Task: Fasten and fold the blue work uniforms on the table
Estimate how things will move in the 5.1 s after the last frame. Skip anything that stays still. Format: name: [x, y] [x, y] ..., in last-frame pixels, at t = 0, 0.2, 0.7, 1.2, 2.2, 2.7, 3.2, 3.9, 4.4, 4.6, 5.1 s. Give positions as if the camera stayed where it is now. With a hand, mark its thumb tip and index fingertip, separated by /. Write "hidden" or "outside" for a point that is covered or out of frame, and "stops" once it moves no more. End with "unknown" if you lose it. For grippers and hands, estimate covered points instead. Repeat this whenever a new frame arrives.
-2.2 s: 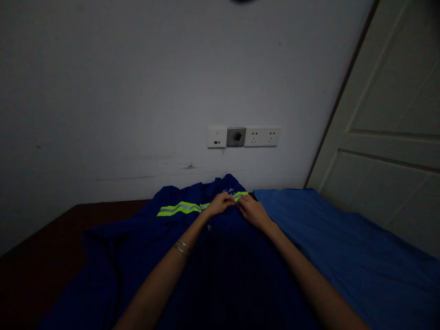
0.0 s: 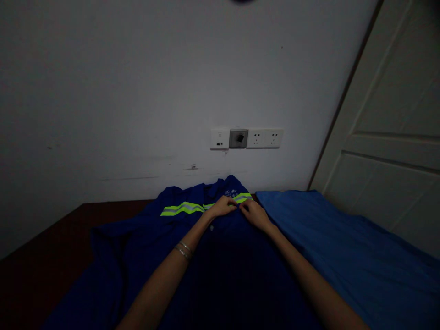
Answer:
dark blue work jacket with reflective stripes: [208, 252] [207, 253] [208, 253] [208, 254] [208, 254] [208, 254] [208, 253] [209, 258] [209, 260] [209, 263] [204, 274]
left hand: [235, 208]/[239, 206] [234, 206]/[237, 207] [240, 213]/[239, 209] [243, 214]/[238, 209] [237, 211]/[237, 209] [238, 211]/[236, 207] [238, 215]/[237, 209] [238, 213]/[239, 207] [237, 205]/[240, 201] [223, 200]/[227, 202] [198, 229]/[198, 234]
right hand: [241, 207]/[240, 208] [241, 206]/[239, 207] [242, 209]/[240, 211] [243, 210]/[241, 213] [240, 207]/[241, 209] [243, 208]/[240, 208] [247, 207]/[240, 206] [246, 212]/[239, 208] [247, 210]/[239, 206] [242, 211]/[236, 208] [218, 230]/[218, 223]

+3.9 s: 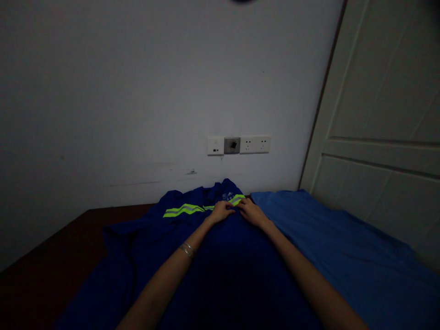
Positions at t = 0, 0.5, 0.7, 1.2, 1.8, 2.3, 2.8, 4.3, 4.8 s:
dark blue work jacket with reflective stripes: [208, 254] [209, 255] [209, 256] [204, 265] [205, 271] [204, 271] [202, 271] [204, 266] [204, 266]
left hand: [234, 212]/[235, 207] [233, 203]/[235, 201] [220, 199]/[224, 201] [198, 226]/[198, 231] [206, 245]/[208, 240] [204, 241]/[207, 240] [199, 236]/[202, 236] [195, 236]/[201, 232] [198, 238]/[205, 232]
right hand: [241, 210]/[235, 207] [242, 208]/[235, 206] [237, 209]/[232, 207] [216, 226]/[216, 220] [222, 236]/[221, 233] [217, 238]/[215, 234] [205, 242]/[202, 232] [215, 234]/[221, 240] [219, 230]/[219, 231]

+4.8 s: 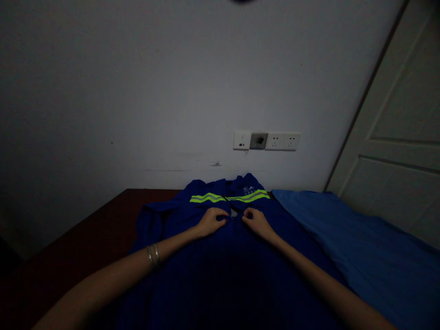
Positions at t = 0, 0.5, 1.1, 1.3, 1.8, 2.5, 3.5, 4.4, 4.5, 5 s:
left hand: [225, 221]/[231, 217] [226, 219]/[231, 218] [230, 219]/[232, 220] [231, 219]/[233, 220] [232, 219]/[234, 221] [231, 218]/[234, 219] [233, 221]/[232, 212] [230, 221]/[232, 205] [229, 222]/[231, 205] [228, 222]/[229, 207]
right hand: [244, 218]/[243, 218] [247, 207]/[249, 208] [241, 212]/[241, 212] [240, 215]/[238, 214] [240, 217]/[237, 216] [239, 219]/[234, 218] [236, 220]/[233, 221] stops

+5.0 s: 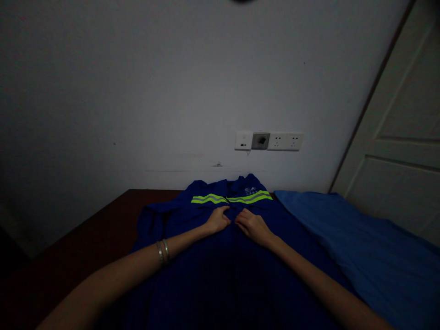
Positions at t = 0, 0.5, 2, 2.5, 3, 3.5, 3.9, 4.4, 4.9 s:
dark blue work jacket with reflective stripes: [232, 247] [231, 247] [231, 247] [232, 246] [231, 249] [234, 259] [234, 263] [235, 265] [235, 268]
left hand: [229, 223]/[230, 208] [232, 222]/[235, 221] [232, 222]/[235, 224] [232, 223]/[234, 224] [227, 228]/[227, 227] [229, 268]/[231, 261] [230, 267]/[233, 263] [228, 261]/[232, 262] [225, 253]/[229, 254]
right hand: [238, 223]/[236, 225] [239, 223]/[237, 224] [239, 223]/[239, 225] [239, 223]/[238, 224] [250, 231]/[245, 229] [255, 249]/[249, 249] [255, 258]/[250, 258] [255, 257]/[248, 255] [233, 259]/[232, 244]

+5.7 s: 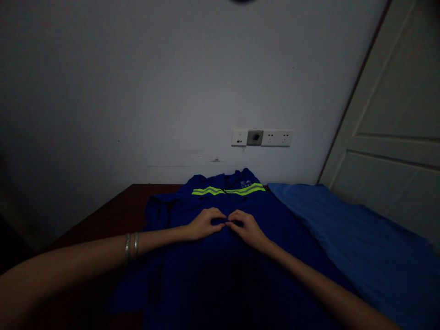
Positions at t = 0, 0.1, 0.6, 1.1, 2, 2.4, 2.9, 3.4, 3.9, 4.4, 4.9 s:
left hand: [225, 225]/[229, 222] [224, 224]/[228, 222] [216, 225]/[221, 224] [219, 227]/[224, 226] [229, 230]/[235, 230] [233, 227]/[236, 230] [234, 228]/[236, 230] [233, 227]/[234, 229] [233, 226]/[235, 228] [233, 226]/[234, 228] [230, 223]/[231, 225]
right hand: [228, 223]/[227, 225] [228, 224]/[226, 225] [234, 242]/[225, 234] [232, 240]/[235, 239] [247, 227]/[243, 218] [246, 229]/[240, 217] [244, 229]/[239, 219] [243, 228]/[238, 220] [239, 225]/[238, 221] [239, 224]/[236, 225] [238, 227]/[235, 229]

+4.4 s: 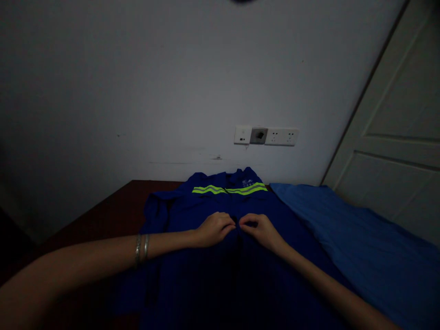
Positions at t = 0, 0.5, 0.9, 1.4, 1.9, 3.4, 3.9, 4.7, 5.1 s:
left hand: [234, 228]/[235, 230] [232, 225]/[232, 227] [237, 228]/[235, 229] [232, 229]/[234, 231] [232, 229]/[234, 225] [239, 234]/[238, 237] [238, 232]/[239, 234] [244, 228]/[241, 230] [242, 231]/[238, 232]

